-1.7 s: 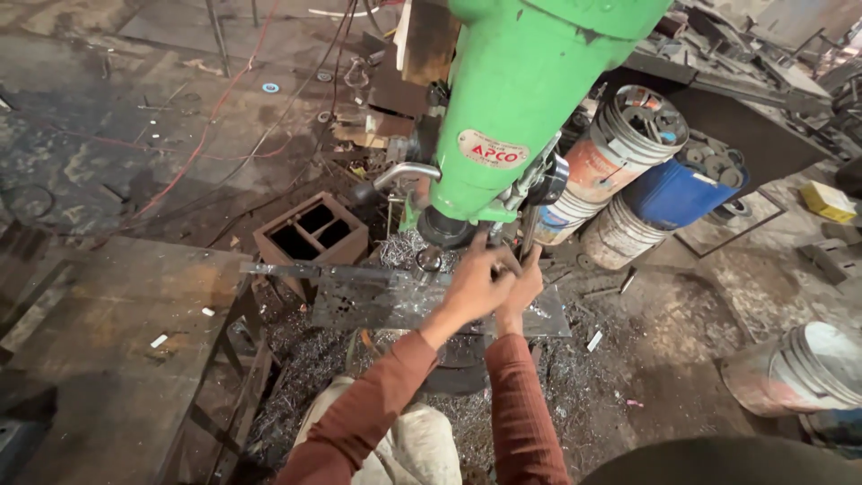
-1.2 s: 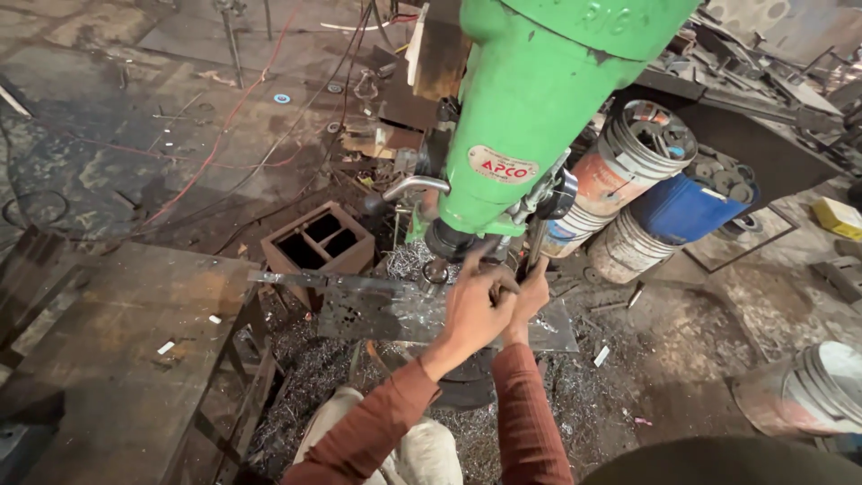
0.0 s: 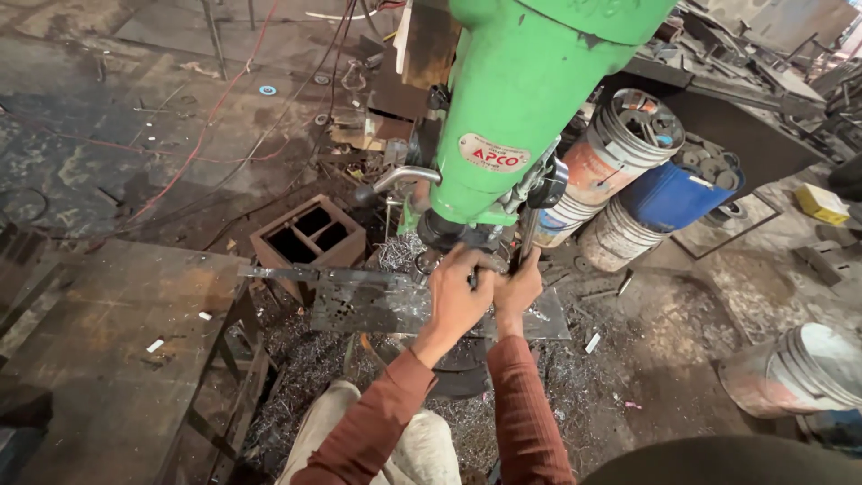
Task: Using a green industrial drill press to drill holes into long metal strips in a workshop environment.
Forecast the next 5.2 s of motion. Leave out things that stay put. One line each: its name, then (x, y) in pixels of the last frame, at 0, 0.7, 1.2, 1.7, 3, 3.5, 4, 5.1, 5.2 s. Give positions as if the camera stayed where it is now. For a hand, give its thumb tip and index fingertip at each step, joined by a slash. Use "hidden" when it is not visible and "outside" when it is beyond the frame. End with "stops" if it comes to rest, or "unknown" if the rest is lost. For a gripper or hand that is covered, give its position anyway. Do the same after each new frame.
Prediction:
left hand: (485, 266)/(492, 266) (494, 268)/(499, 263) (491, 276)/(500, 274) (498, 271)/(507, 267) (521, 319)/(524, 314) (502, 287)/(504, 281) (501, 270)/(489, 236) (497, 257)/(481, 225) (494, 258)/(487, 233)

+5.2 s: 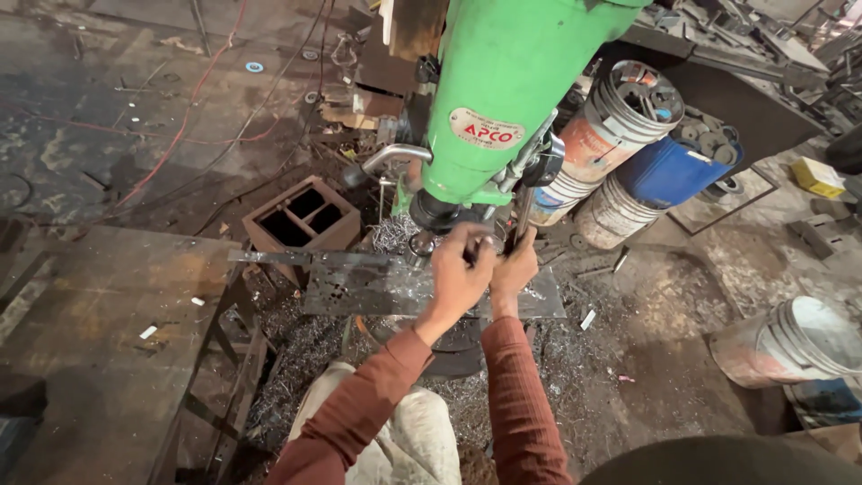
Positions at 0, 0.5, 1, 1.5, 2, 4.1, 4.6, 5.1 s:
steel drill press feed lever with black grip: (523, 216) (521, 215) (527, 215) (529, 222) (493, 213) stops
flat steel strip with chalk marks: hidden hidden hidden hidden hidden (510, 457) (515, 457) (562, 481)
flat steel strip with chalk marks: hidden hidden hidden hidden hidden (508, 464) (514, 464) outside
left hand: (492, 238)/(484, 213) (504, 243)/(485, 209) (533, 244)/(481, 196) (521, 249)/(486, 203) (445, 372)/(433, 331) unknown
right hand: (488, 231)/(517, 224) (497, 233)/(514, 232) (497, 244)/(510, 236) (507, 251)/(520, 246) (490, 365)/(512, 346) (503, 482)/(528, 480) (510, 477)/(525, 473) outside

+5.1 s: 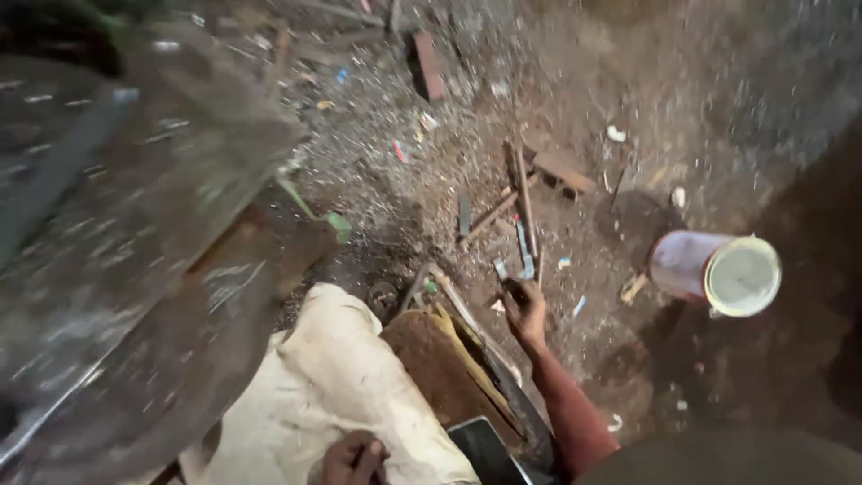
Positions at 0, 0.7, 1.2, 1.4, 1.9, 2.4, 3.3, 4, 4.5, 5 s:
flat steel strip with chalk marks: (509, 283) (231, 427) outside outside outside outside outside stops
flat steel strip with chalk marks: (512, 287) outside outside outside outside outside outside outside outside outside
left hand: (378, 450)/(382, 455) outside outside outside outside outside outside outside outside outside
right hand: (504, 291)/(507, 282) (228, 419)/(227, 400) outside outside outside outside outside outside outside outside

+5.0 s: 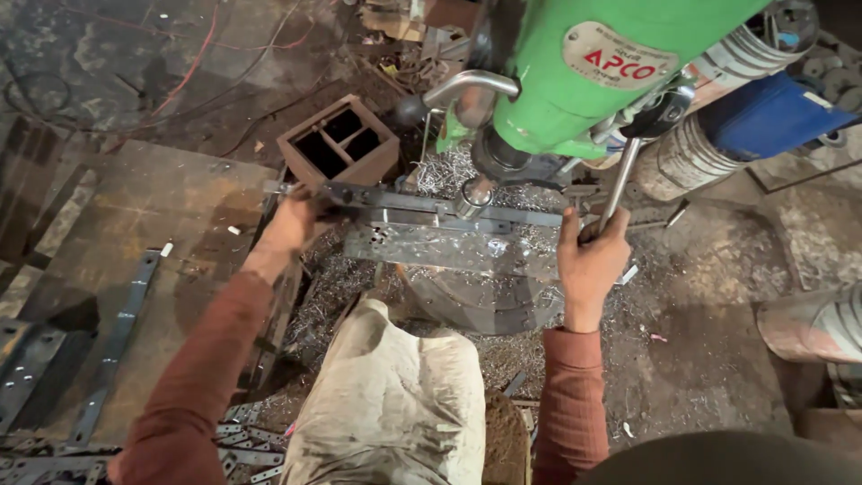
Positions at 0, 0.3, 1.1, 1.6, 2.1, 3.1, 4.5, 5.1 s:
steel drill press feed lever with black grip: (618, 186) (619, 184) (615, 181) (616, 183) (608, 184) (614, 180) (607, 168) (607, 168)
flat steel strip with chalk marks: (411, 217) (452, 222) (439, 218) (431, 214) (426, 220) (427, 213) (431, 206) (431, 206)
left hand: (338, 214)/(341, 198) (394, 225)/(383, 212) (373, 217)/(367, 201) (352, 218)/(352, 196) outside (396, 221)/(385, 202) (396, 212)/(385, 200) (396, 212)/(384, 200)
right hand: (571, 210)/(596, 220) (569, 210)/(595, 221) (566, 209)/(589, 213) (565, 213)/(591, 215) (562, 212)/(581, 214) (567, 209)/(583, 212) (582, 185)/(580, 205) (582, 185)/(577, 202)

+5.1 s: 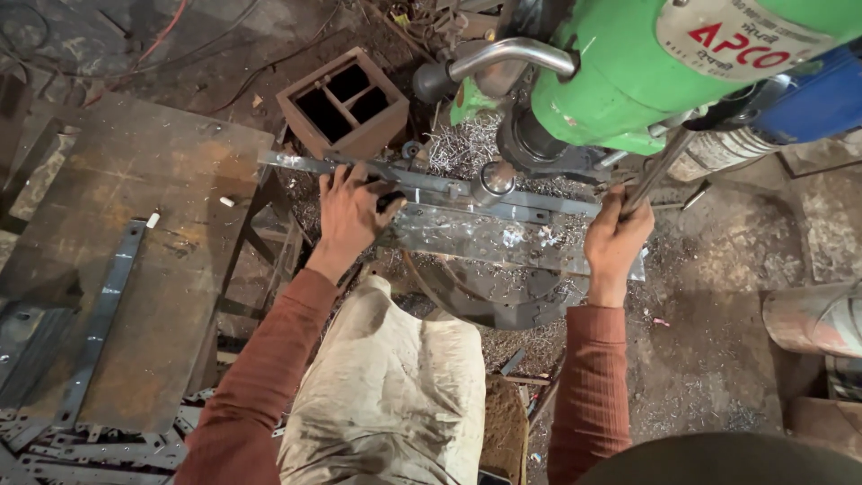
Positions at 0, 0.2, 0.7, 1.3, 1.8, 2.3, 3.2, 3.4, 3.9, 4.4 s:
steel drill press feed lever with black grip: (655, 172) (655, 171) (630, 163) (633, 155) (648, 166) (652, 177) (650, 182) (649, 185) (658, 191) (651, 187)
flat steel strip with chalk marks: (444, 199) (445, 199) (443, 197) (441, 196) (433, 200) (419, 202) (395, 209) (389, 209) (147, 178) (36, 203)
left hand: (404, 202)/(391, 188) (400, 200)/(392, 187) (398, 203)/(391, 188) (398, 200)/(389, 186) (397, 198)/(383, 180) (335, 189)/(314, 179) (288, 204)/(293, 202) (306, 210)/(320, 225) (80, 137)/(119, 159) (36, 158)/(54, 164)
right hand: (619, 188)/(611, 206) (618, 184)/(611, 201) (612, 156)/(619, 146) (614, 145)/(620, 146) (616, 194)/(610, 196) (614, 211)/(611, 223) (610, 217)/(607, 226) (610, 218)/(610, 225) stops

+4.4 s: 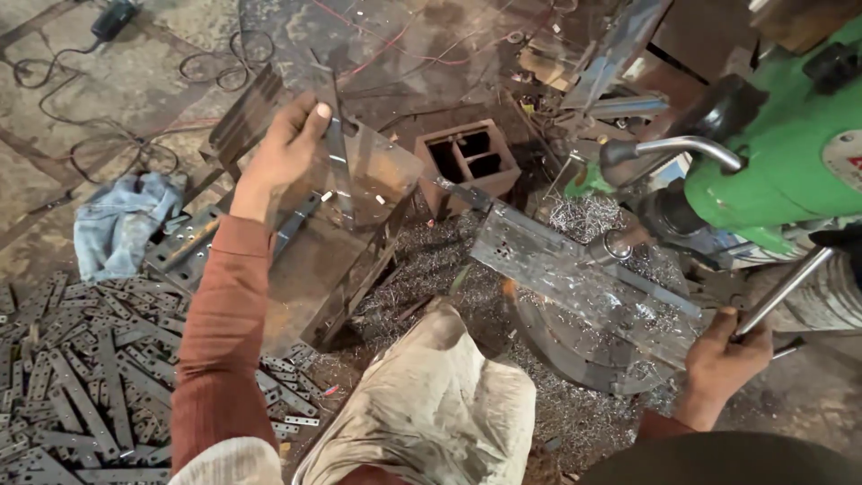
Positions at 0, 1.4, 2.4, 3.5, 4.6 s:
steel drill press feed lever with black grip: (778, 295) (791, 292) (799, 295) (784, 288) (784, 281)
flat steel strip with chalk marks: (334, 145) (541, 236) (571, 248) stops
left hand: (331, 119)/(331, 127) (478, 219)/(481, 198) (513, 226)/(512, 210) (518, 226)/(516, 207) (513, 219)/(512, 203)
right hand: (730, 314)/(730, 317) (743, 308)/(740, 321) (747, 307)/(742, 319) (742, 292)/(738, 299) (737, 285)/(734, 295)

